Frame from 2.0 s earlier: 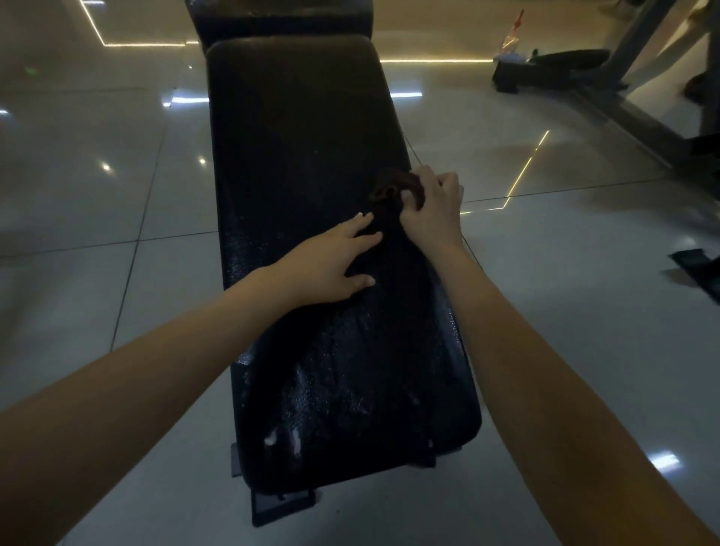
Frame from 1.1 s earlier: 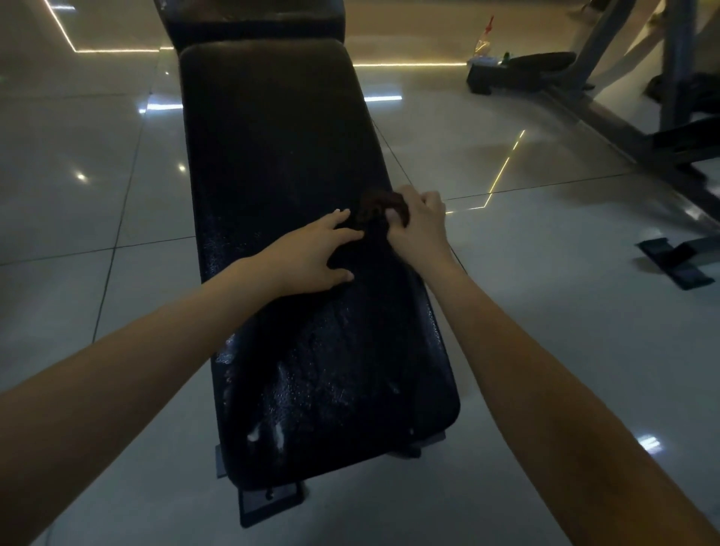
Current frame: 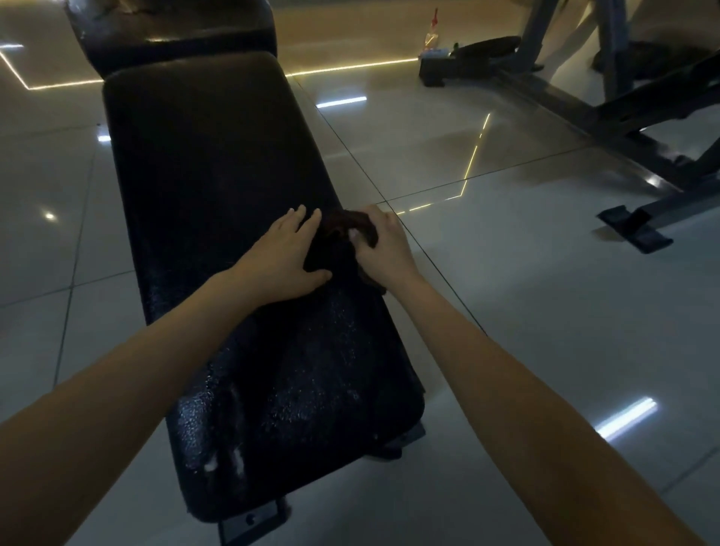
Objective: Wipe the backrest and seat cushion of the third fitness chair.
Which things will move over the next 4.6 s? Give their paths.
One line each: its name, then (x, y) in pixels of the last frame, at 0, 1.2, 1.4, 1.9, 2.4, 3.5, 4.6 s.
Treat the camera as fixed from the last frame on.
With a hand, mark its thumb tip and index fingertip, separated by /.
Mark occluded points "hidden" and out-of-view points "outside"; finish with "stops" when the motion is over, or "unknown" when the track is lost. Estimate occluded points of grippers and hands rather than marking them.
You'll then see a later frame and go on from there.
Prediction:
dark brown cleaning cloth: (351, 226) (345, 183) (332, 172) (339, 205) (383, 335) (329, 257) (296, 244)
left hand: (333, 272)/(317, 205) (326, 276)/(316, 214) (327, 278)/(318, 215) (326, 276)/(318, 215) (327, 277)/(319, 217) (302, 266)/(312, 244) (246, 232)/(269, 202)
right hand: (353, 233)/(351, 221) (342, 191)/(340, 190) (331, 173)/(329, 178) (339, 208)/(339, 208) (381, 337)/(381, 325) (315, 278)/(323, 224) (339, 196)/(349, 199)

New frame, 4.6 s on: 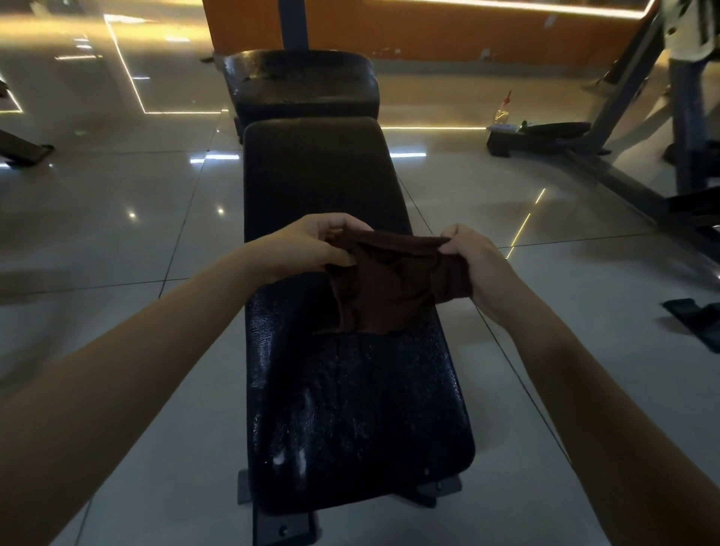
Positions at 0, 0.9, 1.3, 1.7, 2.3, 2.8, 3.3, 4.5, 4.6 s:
dark brown cleaning cloth: (391, 278) (380, 275) (380, 267) (387, 268) (396, 236) (380, 253) (363, 250) (411, 235) (409, 235)
left hand: (352, 262)/(374, 240) (369, 199)/(379, 203) (347, 231)/(330, 250) (303, 270)/(331, 249) (315, 208)/(318, 213) (358, 204)/(361, 226) (366, 214)/(378, 210) (366, 274)/(398, 226) (353, 249)/(373, 216)
right hand: (438, 246)/(444, 250) (431, 308)/(426, 300) (466, 209)/(464, 204) (473, 213)/(466, 181) (479, 193)/(472, 205) (419, 188)/(423, 213) (400, 210)/(405, 199) (408, 222)/(401, 217) (407, 222)/(412, 212)

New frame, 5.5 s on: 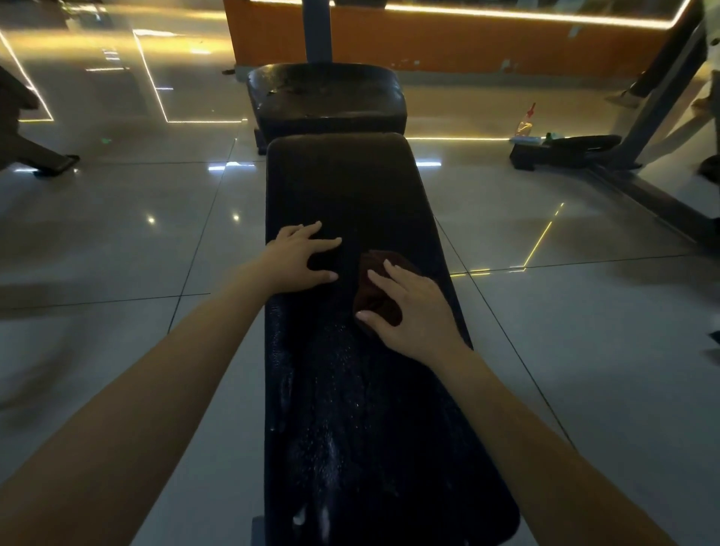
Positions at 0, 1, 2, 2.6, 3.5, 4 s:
dark brown cleaning cloth: (380, 287) (311, 379) (308, 259) (278, 290) (283, 316) (270, 410)
left hand: (336, 275)/(339, 235) (272, 248)/(304, 243) (290, 243)/(305, 229) (286, 254)/(312, 243) (288, 270)/(318, 245) (288, 273)/(315, 247)
right hand: (358, 313)/(371, 272) (331, 419)/(301, 385) (312, 281)/(295, 263) (288, 310)/(266, 303) (300, 345)/(277, 326) (307, 431)/(260, 421)

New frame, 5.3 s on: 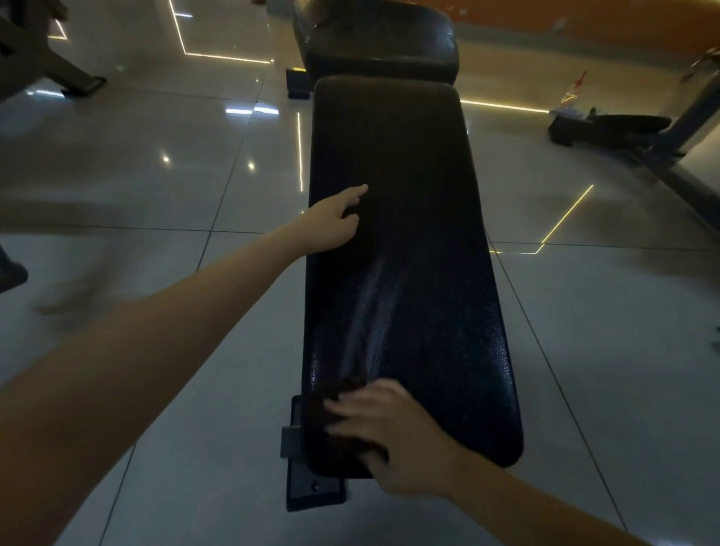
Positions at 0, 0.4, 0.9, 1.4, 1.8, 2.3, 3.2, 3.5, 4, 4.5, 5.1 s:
dark brown cleaning cloth: (340, 422) (414, 245) (329, 389) (354, 303) (433, 249) (324, 443) (313, 374) (426, 252) (303, 376) (359, 277) (383, 247)
left hand: (356, 219)/(363, 187) (346, 222)/(364, 198) (364, 253)/(384, 235) (332, 222)/(365, 208) (332, 232)/(366, 217) (344, 234)/(366, 202) (332, 236)/(364, 220) (331, 239)/(365, 221) (335, 229)/(366, 221) (332, 230)/(362, 216) (347, 222)/(362, 204)
right hand: (368, 448)/(330, 424) (413, 272)/(407, 243) (368, 419)/(329, 397) (362, 341)/(351, 307) (433, 276)/(427, 245) (350, 466)/(315, 444) (332, 402)/(306, 372) (423, 277)/(419, 246) (328, 409)/(298, 380) (359, 311)/(352, 280) (392, 270)/(384, 244)

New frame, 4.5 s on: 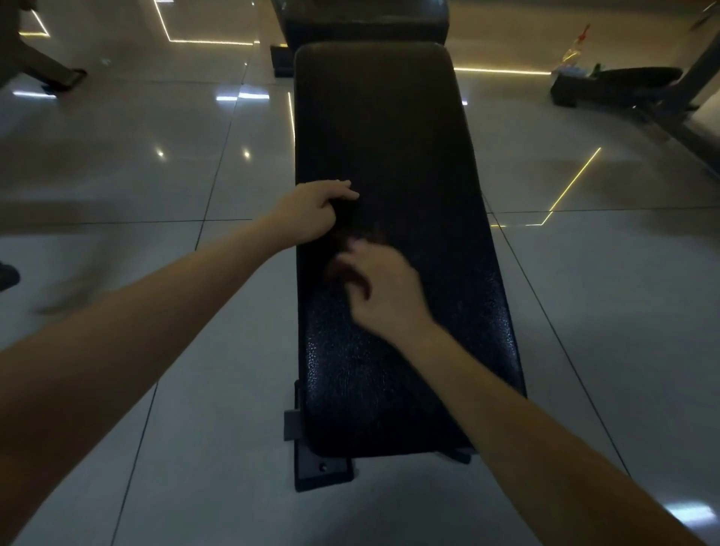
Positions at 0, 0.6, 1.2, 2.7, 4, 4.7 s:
dark brown cleaning cloth: (352, 257) (376, 224) (344, 268) (384, 410) (493, 375) (476, 435)
left hand: (321, 209)/(352, 193) (336, 200)/(351, 180) (342, 183)/(351, 178) (391, 245)/(398, 214) (448, 288)/(464, 261) (466, 377)/(491, 367)
right hand: (354, 292)/(345, 261) (387, 248)/(376, 221) (369, 297)/(339, 266) (410, 438)/(368, 412) (496, 408)/(491, 367) (462, 460)/(482, 424)

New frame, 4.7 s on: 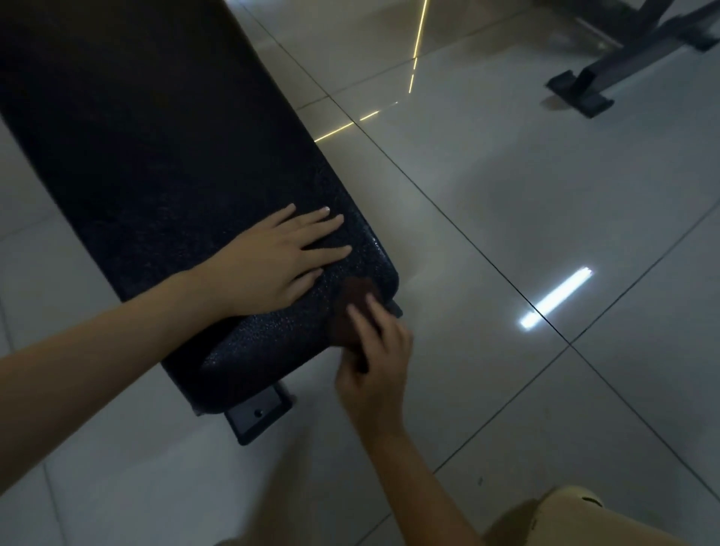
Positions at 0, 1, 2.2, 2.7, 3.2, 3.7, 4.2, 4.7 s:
dark brown cleaning cloth: (354, 314) (264, 360) (211, 372) (364, 266) (177, 385) (352, 242) (171, 352) (320, 220)
left hand: (318, 270)/(344, 249) (281, 277)/(317, 261) (247, 271)/(270, 234) (245, 271)/(268, 233) (235, 262)/(260, 231) (228, 258)/(254, 228) (124, 247)/(204, 222) (109, 236)/(184, 197)
right hand: (351, 341)/(356, 303) (277, 391)/(259, 346) (235, 403)/(208, 364) (373, 298)/(366, 253) (202, 413)/(166, 387) (360, 274)/(349, 229) (191, 384)/(162, 347) (325, 251)/(309, 209)

